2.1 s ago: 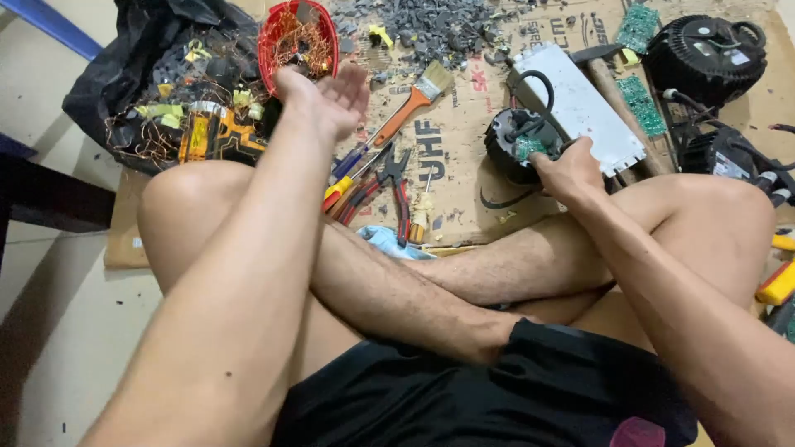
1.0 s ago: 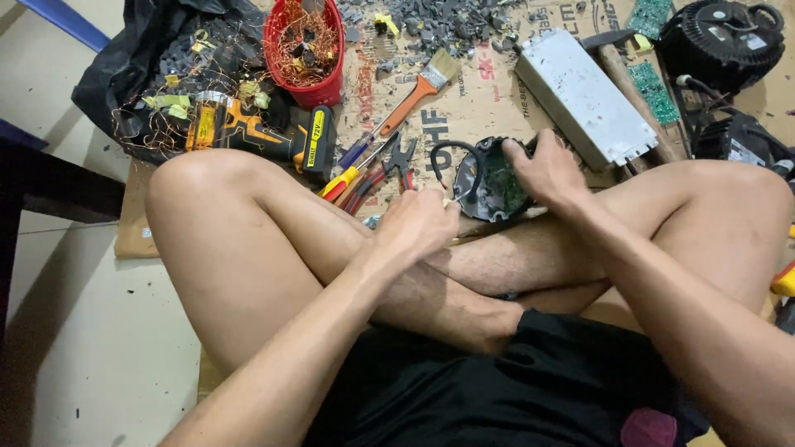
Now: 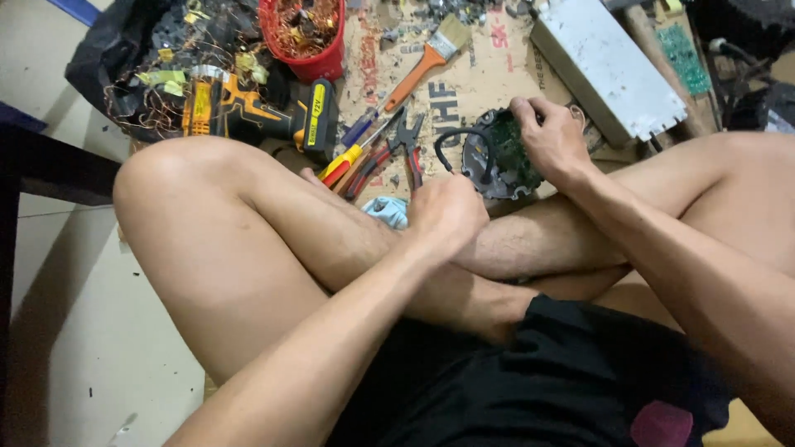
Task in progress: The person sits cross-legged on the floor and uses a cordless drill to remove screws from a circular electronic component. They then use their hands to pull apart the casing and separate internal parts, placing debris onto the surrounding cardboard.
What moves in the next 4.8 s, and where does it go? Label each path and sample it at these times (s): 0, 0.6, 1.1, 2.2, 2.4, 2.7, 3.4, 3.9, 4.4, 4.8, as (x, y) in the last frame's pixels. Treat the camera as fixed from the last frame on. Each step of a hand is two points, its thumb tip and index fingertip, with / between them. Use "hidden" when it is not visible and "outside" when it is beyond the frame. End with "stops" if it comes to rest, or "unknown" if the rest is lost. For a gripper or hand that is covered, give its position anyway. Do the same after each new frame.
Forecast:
left hand: (472, 196)/(460, 207) (476, 203)/(473, 210) (483, 173)/(483, 189) (485, 206)/(485, 195) (473, 198)/(481, 196) (483, 180)/(480, 176) (469, 171)/(474, 173) (480, 178)/(471, 180) (474, 193)/(472, 182) (468, 194)/(460, 191)
right hand: (516, 101)/(513, 115) (517, 104)/(516, 112) (526, 98)/(527, 111) (522, 101)/(518, 108) (524, 100)/(520, 113) (525, 95)/(517, 107) (520, 94)/(520, 104) (521, 97)/(515, 110) (523, 96)/(521, 105) (516, 111)/(530, 123)

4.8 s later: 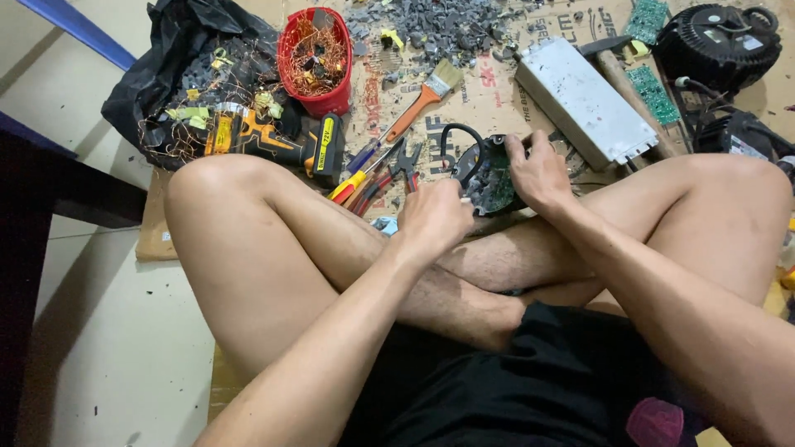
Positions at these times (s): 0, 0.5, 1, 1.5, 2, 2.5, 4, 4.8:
small screwdriver with pale yellow handle: (465, 200) (451, 189) (451, 190) (457, 198) (462, 189) (468, 179) (455, 198) (465, 184)
left hand: (464, 210)/(457, 208) (457, 193)/(455, 194) (460, 199)/(457, 206) (460, 191)/(453, 199) (472, 199)/(465, 196) (472, 181)/(466, 179) (463, 200)/(460, 198) (468, 194)/(462, 194)
right hand: (506, 137)/(521, 148) (507, 129)/(511, 143) (501, 133)/(506, 145) (508, 128)/(512, 140) (507, 126)/(507, 140) (502, 136)/(509, 140) (500, 134)/(505, 147) (513, 126)/(514, 142)

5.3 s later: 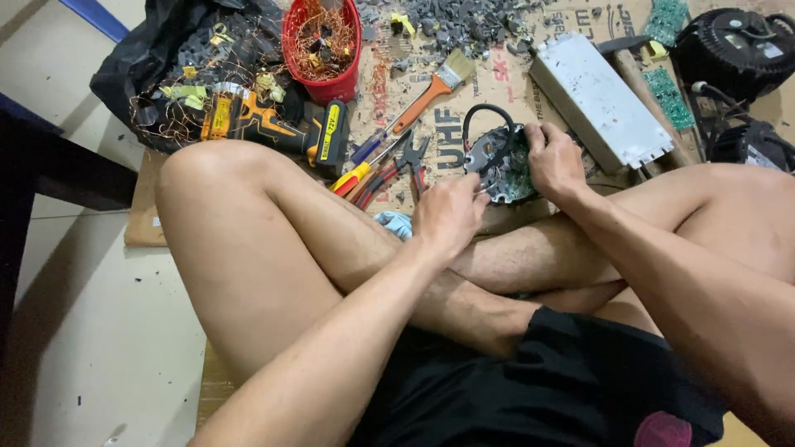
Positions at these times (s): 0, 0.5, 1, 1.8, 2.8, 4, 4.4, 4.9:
round black casing with circuit board and cable: (502, 164) (498, 167) (496, 167) (498, 181) (490, 180) (497, 176) (499, 175) (499, 182)
left hand: (484, 201)/(478, 198) (477, 199)/(471, 200) (476, 200)/(473, 201) (478, 221)/(480, 225) (461, 213)/(461, 213) (461, 196)/(468, 194) (467, 194)/(464, 194) (470, 182)/(459, 188)
right hand: (530, 123)/(528, 138) (521, 125)/(519, 141) (519, 126)/(518, 140) (513, 151)/(534, 155) (510, 156)/(519, 153) (516, 155)/(526, 149) stops

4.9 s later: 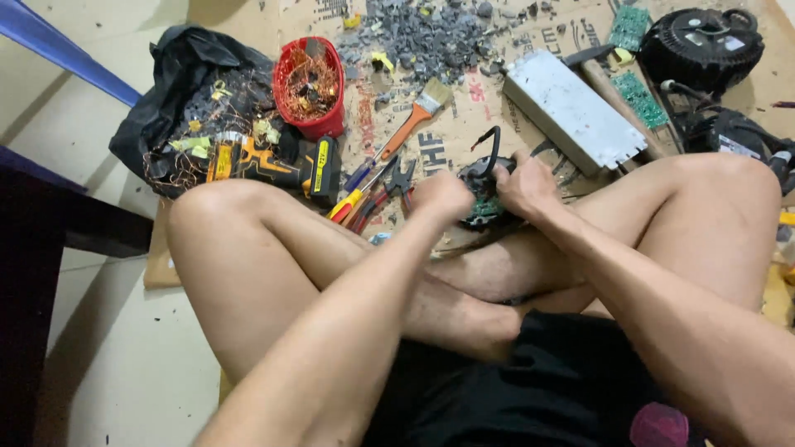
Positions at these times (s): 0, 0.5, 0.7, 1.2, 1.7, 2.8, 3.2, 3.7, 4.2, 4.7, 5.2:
small screwdriver with pale yellow handle: hidden (442, 181) hidden hidden hidden (448, 188) (449, 190) (446, 196) (443, 202) hidden hidden
left hand: (456, 196)/(447, 202) (447, 183)/(453, 179) (454, 195)/(459, 197) (459, 195)/(456, 201) (453, 199)/(452, 199) (446, 201)/(441, 199) (452, 193)/(457, 189) (463, 206)/(467, 211) (444, 188)/(441, 197) (440, 186)/(440, 193) (434, 180)/(430, 185)
right hand: (498, 168)/(512, 162) (500, 163)/(511, 156) (500, 162)/(512, 155) (499, 163)/(513, 157) (493, 161)/(508, 151) (495, 166)/(498, 159) (495, 164)/(502, 161) (489, 166)/(496, 162) stops

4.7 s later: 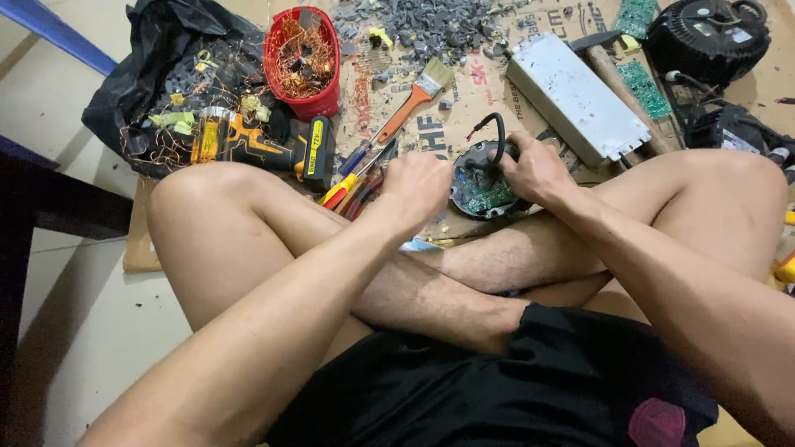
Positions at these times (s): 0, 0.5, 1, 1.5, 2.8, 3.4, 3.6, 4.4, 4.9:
left hand: (435, 177)/(435, 184) (429, 171)/(425, 175) (445, 165)/(444, 170) (430, 177)/(430, 182) (438, 167)/(437, 176) (439, 181)/(434, 179) (440, 177)/(433, 187) (462, 159)/(457, 166) (441, 167)/(441, 174)

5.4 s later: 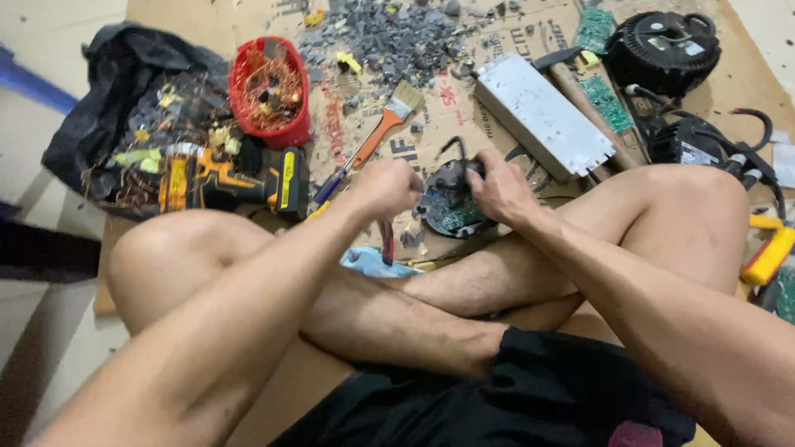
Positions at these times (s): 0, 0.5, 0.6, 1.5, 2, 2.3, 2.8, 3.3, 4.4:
round black casing with circuit board and cable: (456, 199) (457, 197) (458, 198) (469, 180) (484, 172) (483, 168) (479, 167) (486, 155) (487, 162)
small screwdriver with pale yellow handle: hidden (417, 205) (412, 206) (383, 212) (375, 219) (372, 218) (363, 215) stops
orange and black cordless drill: (231, 180) (231, 180) (231, 180) (231, 180) (231, 180) (231, 180) (231, 180) (228, 181) (206, 182)
left hand: (411, 196)/(417, 194) (416, 208)/(418, 209) (417, 205)/(418, 206) (386, 210)/(385, 213) (357, 211)/(344, 204) (348, 198)/(340, 190) (234, 151)/(235, 173) (216, 182)/(177, 155) (217, 146)/(189, 177)
right hand: (465, 174)/(469, 165) (466, 173)/(470, 168) (470, 174)/(472, 168) (481, 157)/(490, 148) (509, 171)/(518, 140) (498, 169)/(523, 138) (494, 157)/(522, 140) (501, 153)/(533, 134) (501, 158)/(530, 139)

